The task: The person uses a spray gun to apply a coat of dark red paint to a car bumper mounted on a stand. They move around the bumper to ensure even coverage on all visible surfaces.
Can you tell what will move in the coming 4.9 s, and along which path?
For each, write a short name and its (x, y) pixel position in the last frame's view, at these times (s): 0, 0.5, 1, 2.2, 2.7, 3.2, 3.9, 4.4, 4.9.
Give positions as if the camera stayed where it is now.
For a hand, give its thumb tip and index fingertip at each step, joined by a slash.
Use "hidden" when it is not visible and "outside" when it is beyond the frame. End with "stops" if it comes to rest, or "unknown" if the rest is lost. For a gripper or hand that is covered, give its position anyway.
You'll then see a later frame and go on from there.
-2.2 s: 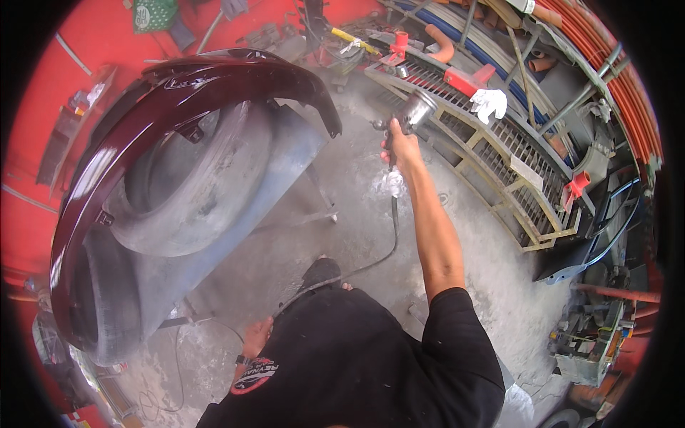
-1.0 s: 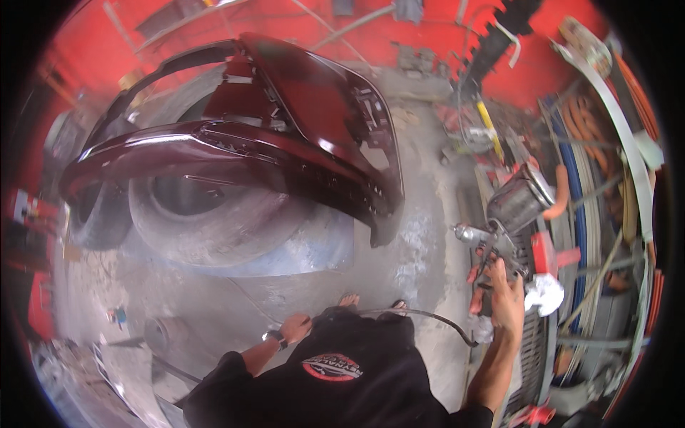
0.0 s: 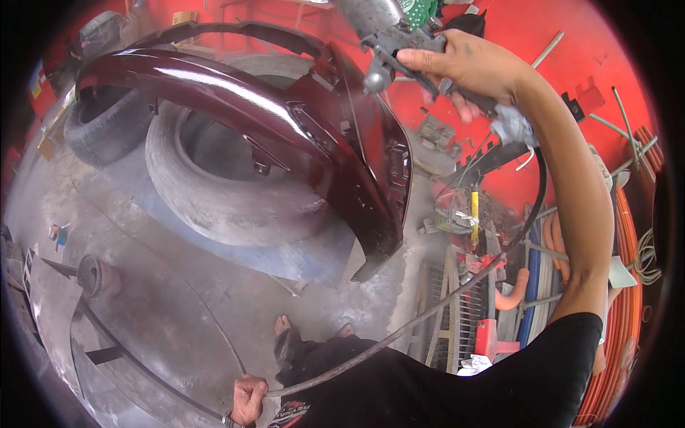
metal spray gun with paint cup: (398, 45) outside (493, 174) (508, 282) (506, 260) (527, 206) (463, 85) (442, 45) (467, 109)
black air hose: (428, 315) (361, 243) (432, 330) (446, 355) (428, 351) (449, 332) (449, 247) (462, 211) (459, 217)
left hand: (264, 383)/(260, 398) (222, 381)/(214, 400) (263, 355)/(256, 372) (473, 350)/(474, 345) (446, 334)/(448, 323) (365, 345)/(358, 347) (352, 364)/(352, 375) (406, 356)/(414, 367) (398, 354)/(408, 366)
right hand: (400, 58)/(445, 93) outside (508, 203)/(502, 191) (510, 306)/(484, 297) (516, 282)/(473, 274) (544, 215)/(503, 223) (477, 88)/(457, 104) (448, 49)/(437, 62) (486, 110)/(456, 119)

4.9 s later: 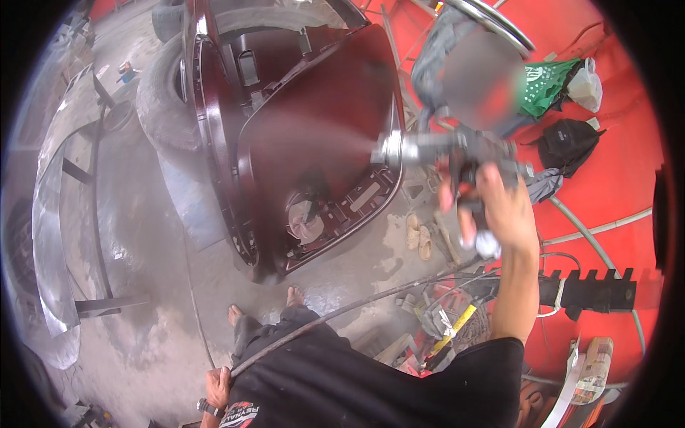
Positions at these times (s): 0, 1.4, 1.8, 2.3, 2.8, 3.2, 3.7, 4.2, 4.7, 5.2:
metal spray gun with paint cup: (462, 144) (502, 136) (429, 262) (495, 164) (469, 228) (421, 266) (403, 270) (472, 201) (385, 328) (479, 202)
black air hose: (369, 300) (358, 310) (336, 323) (343, 321) (317, 338) (305, 328) (328, 320) (349, 307) (322, 360) (336, 369)
left hand: (225, 366)/(228, 385) (216, 362)/(220, 382) (205, 359)/(205, 378) (209, 362)/(207, 379) (193, 356)/(192, 374) (192, 355)/(193, 373) (212, 354)/(211, 372) (226, 351)/(229, 370) (211, 350)/(210, 366) (217, 360)/(214, 373)
right hand: (490, 153)/(444, 158) (498, 143)/(480, 159) (447, 279)/(417, 261) (473, 182)/(470, 189) (452, 246)/(441, 251) (425, 289)/(405, 273) (409, 305)/(406, 275) (460, 245)/(445, 219) (388, 349)/(380, 333) (469, 206)/(465, 215)

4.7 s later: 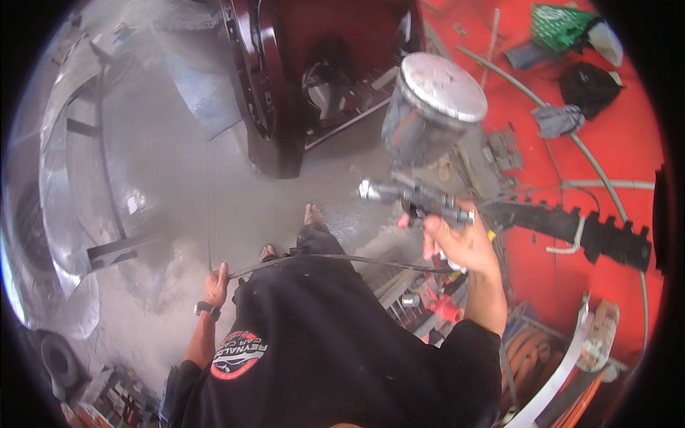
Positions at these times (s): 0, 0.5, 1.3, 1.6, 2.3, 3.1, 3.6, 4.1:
metal spray gun with paint cup: (417, 195) (503, 85) (363, 262) (340, 249) (342, 250) (390, 209) (384, 220) (428, 179)
black air hose: (342, 257) (358, 264) (272, 293) (260, 295) (272, 288) (300, 280) (308, 279) (346, 254)
left hand: (223, 264)/(223, 285) (230, 273)/(227, 291) (219, 292)/(217, 308) (202, 303)/(200, 320) (203, 311)/(204, 329) (221, 308)/(210, 318) (233, 298)/(223, 311) (262, 291)/(254, 307)
right hand: (422, 217)/(411, 206) (493, 85)/(490, 100) (347, 281)/(340, 264) (335, 263)/(320, 257) (343, 259)/(324, 251) (389, 214)/(373, 217) (390, 231)/(368, 230) (429, 182)/(413, 188)

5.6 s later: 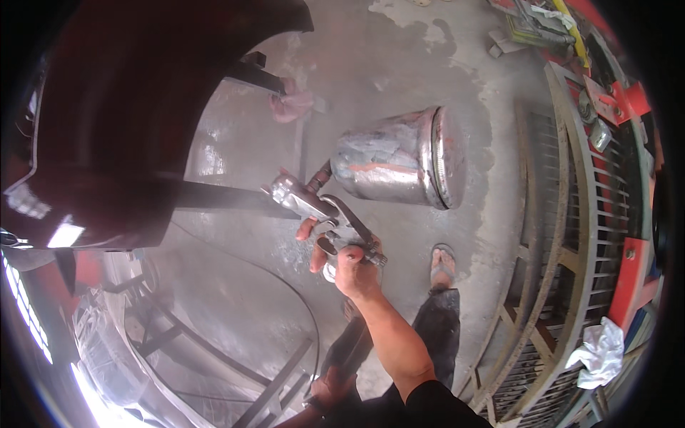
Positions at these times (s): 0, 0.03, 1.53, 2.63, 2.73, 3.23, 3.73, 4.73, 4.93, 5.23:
metal spray gun with paint cup: (340, 216) (335, 214) (362, 152) outside outside hidden outside outside hidden hidden
black air hose: (312, 316) (313, 318) (310, 317) (530, 245) (548, 239) (514, 227) (572, 141) (573, 113) (580, 68) outside
left hand: (355, 379)/(339, 376) (353, 377)/(337, 375) (348, 358)/(334, 359) (382, 346)/(393, 364) (395, 342)/(406, 362) (417, 308)/(430, 341) (418, 309)/(434, 339) (421, 290)/(435, 320) (421, 278)/(435, 308) (424, 265)/(440, 299)
right hand: (353, 258)/(314, 217) (345, 256)/(308, 214) (373, 165)/(341, 163) outside outside unknown

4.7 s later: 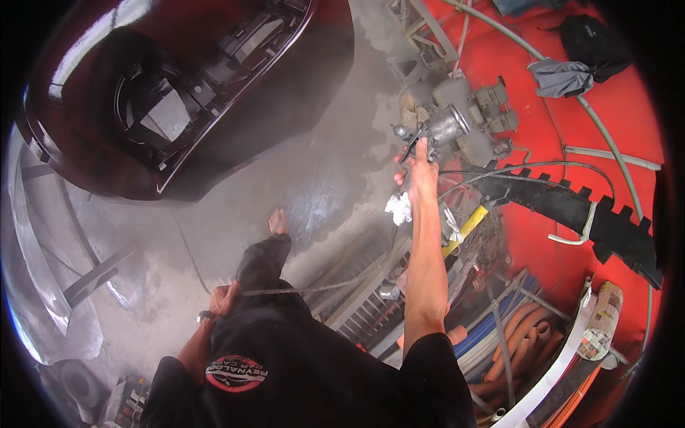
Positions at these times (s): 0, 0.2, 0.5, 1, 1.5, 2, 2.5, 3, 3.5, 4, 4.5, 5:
metal spray gun with paint cup: (426, 135) (434, 127) (473, 133) (432, 118) (542, 49) (488, 64) (437, 71) (512, 0) outside hidden outside (218, 110)
black air hose: (326, 287) (331, 286) (317, 268) (329, 281) (311, 275) (364, 242) (386, 208) (445, 179) (487, 190) (493, 151) (484, 184) (456, 189)
left hand: (236, 281)/(233, 297) (239, 277)/(236, 292) (244, 274)/(240, 290) (235, 277)/(234, 293) (248, 261)/(247, 278) (266, 253)/(266, 274) (310, 267)/(315, 287) (319, 257)/(323, 274) (345, 233)/(342, 249) (348, 218)/(349, 235) (355, 230)/(351, 240) (353, 242)/(351, 253)
right hand: (424, 135)/(405, 149) (443, 137)/(413, 149) (503, 171)/(430, 158) (431, 116)/(412, 128) (573, 68)/(491, 52) (507, 75)/(459, 78) (442, 71)/(425, 86) (525, 18)/(492, 24) (519, 22)/(508, 56) unknown

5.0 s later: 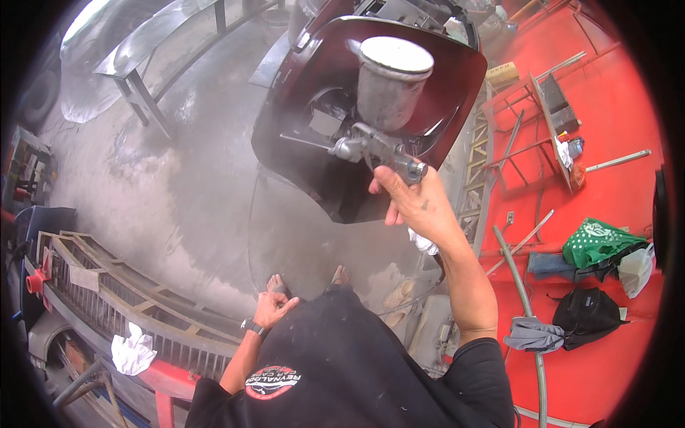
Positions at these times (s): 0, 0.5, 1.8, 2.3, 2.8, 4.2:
metal spray gun with paint cup: (379, 144) (449, 104) (531, 164) (526, 148) (515, 144) (527, 166)
black air hose: (398, 307) (398, 313) (460, 278) (456, 255) (450, 247) (466, 259)
left hand: (297, 300)/(284, 308) (295, 299)/(284, 305) (346, 294)/(333, 292) (337, 297)/(321, 293) (339, 294)/(323, 291) (336, 299)/(321, 293)
right hand: (376, 167)/(377, 172) (438, 124)/(427, 134) (534, 175)/(521, 178) (528, 157)/(513, 156) (515, 153)/(502, 148) (530, 179)/(515, 174)

